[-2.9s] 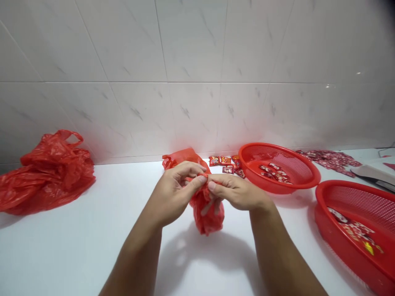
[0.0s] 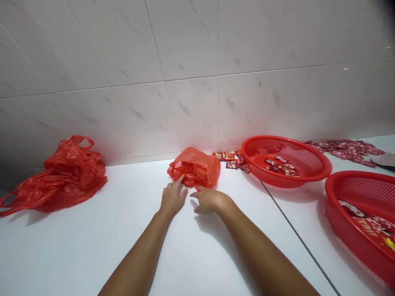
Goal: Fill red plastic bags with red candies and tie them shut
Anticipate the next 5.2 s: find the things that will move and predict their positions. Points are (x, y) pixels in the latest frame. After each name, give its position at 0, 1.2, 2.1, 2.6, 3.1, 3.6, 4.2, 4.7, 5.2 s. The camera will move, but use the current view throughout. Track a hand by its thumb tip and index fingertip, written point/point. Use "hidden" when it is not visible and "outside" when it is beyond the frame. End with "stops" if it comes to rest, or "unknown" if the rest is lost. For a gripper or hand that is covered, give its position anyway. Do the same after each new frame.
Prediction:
small red plastic bag: hidden (199, 207) (193, 214) (215, 204) (214, 196) (219, 193) (215, 191) (210, 199) (213, 201)
left hand: (185, 187)/(184, 176) (201, 188)/(203, 201) (205, 203)/(192, 200) (203, 203)/(205, 193) (198, 197)/(204, 197) (203, 203)/(211, 203) (206, 204)/(203, 209) (210, 208)/(202, 195) (204, 199)/(211, 200)
right hand: (196, 210)/(191, 194) (223, 167)/(217, 171) (212, 193)/(215, 195) (244, 174)/(244, 180) (225, 193)/(222, 191) (237, 182)/(236, 185) (238, 182)/(236, 173) (219, 203)/(217, 200) (224, 221)/(219, 183)

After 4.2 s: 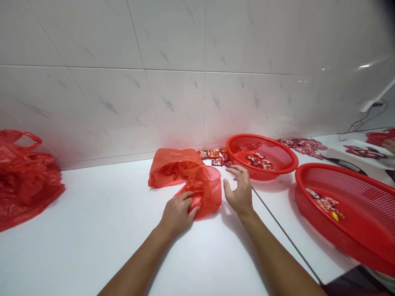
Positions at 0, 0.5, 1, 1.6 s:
small red plastic bag: (204, 192) (198, 200) (203, 201) (193, 206)
left hand: (195, 206)/(192, 212) (199, 210)/(191, 197) (194, 201)/(201, 201) (197, 210)/(189, 193)
right hand: (227, 180)/(226, 172) (208, 203)/(206, 201) (213, 220)/(207, 183) (210, 198)/(206, 189)

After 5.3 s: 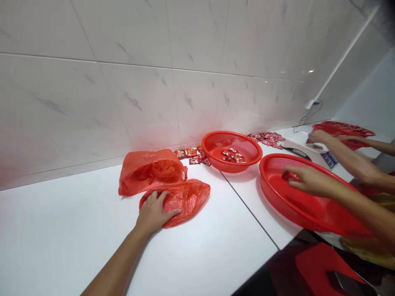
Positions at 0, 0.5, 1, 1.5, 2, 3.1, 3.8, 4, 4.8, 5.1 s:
small red plastic bag: (180, 201) (175, 212) (177, 213) (179, 213) (180, 213) (180, 208) (175, 207) (175, 205) (179, 202) (177, 200)
handful of red wrapped candies: (291, 177) (182, 188) (180, 189) (181, 191) (167, 206) (171, 204) (172, 201) stops
left hand: (179, 208)/(169, 193) (179, 216)/(171, 197) (180, 221)/(171, 199) (180, 222)/(172, 200) (180, 223)/(173, 201) (173, 210)/(172, 200) (173, 208)/(168, 199) (172, 206)/(165, 196) (162, 199)/(159, 190) (160, 199)/(160, 195)
right hand: (289, 178)/(287, 175) (178, 193)/(178, 186) (182, 195)/(178, 185) (184, 197)/(180, 188) (182, 198)/(178, 192) (177, 206)/(175, 192) (193, 187)/(186, 183) (195, 188)/(194, 181) (198, 177)/(198, 184) (206, 174)/(203, 166)

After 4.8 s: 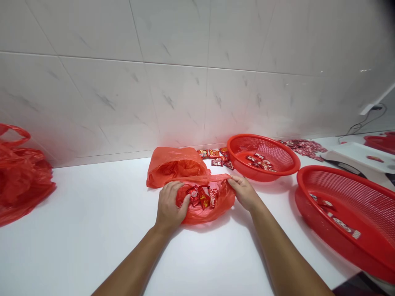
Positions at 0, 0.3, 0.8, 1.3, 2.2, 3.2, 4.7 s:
small red plastic bag: (204, 201) (202, 198) (200, 199) (191, 200) (198, 193) (202, 192) (247, 206)
left hand: (187, 194)/(185, 185) (185, 194)/(185, 190) (177, 190)/(178, 187) (207, 212)/(207, 202) (182, 186)/(172, 187) (153, 184)/(152, 185) (209, 151)/(201, 151)
right hand: (227, 178)/(224, 185) (236, 175)/(232, 166) (220, 183)/(226, 173) (216, 197)/(212, 175) (224, 190)/(213, 181) (235, 167)/(239, 178) (246, 134)/(240, 147)

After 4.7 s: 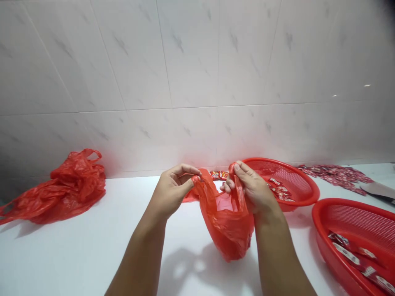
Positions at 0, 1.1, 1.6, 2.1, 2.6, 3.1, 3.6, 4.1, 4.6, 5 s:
small red plastic bag: (228, 222) (200, 216) (202, 216) (207, 219) (215, 212) (213, 224) (208, 222) (197, 219) (206, 244) (205, 230)
left hand: (203, 177)/(200, 176) (193, 171)/(198, 192) (198, 180)/(193, 184) (204, 196)/(206, 185) (206, 198)/(208, 201) (214, 199)/(214, 207) (210, 184)/(213, 199) (203, 182)/(196, 202) (206, 192)/(192, 210) (201, 193)/(184, 206)
right hand: (233, 165)/(232, 174) (201, 180)/(202, 191) (201, 185)/(202, 188) (193, 200)/(205, 211) (211, 180)/(212, 196) (220, 195)/(217, 190) (218, 193)/(214, 195) (204, 193)/(213, 203) (208, 217)/(223, 231) (222, 224)/(244, 242)

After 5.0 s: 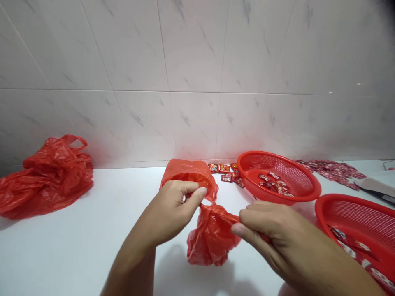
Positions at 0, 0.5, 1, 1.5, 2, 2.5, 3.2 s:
small red plastic bag: (212, 235) (194, 230) (211, 251) (214, 247) (196, 244) (202, 239) (205, 225)
left hand: (205, 190)/(185, 205) (184, 176)/(174, 199) (220, 212)/(202, 228) (222, 217)/(207, 227) (210, 179)/(197, 195) (219, 187)/(210, 192) (209, 242)/(202, 217)
right hand: (233, 229)/(259, 251) (258, 229)/(288, 251) (226, 204)/(241, 214) (222, 214)/(220, 199) (190, 217)/(200, 214) (200, 215)/(197, 215) (207, 211)/(214, 207)

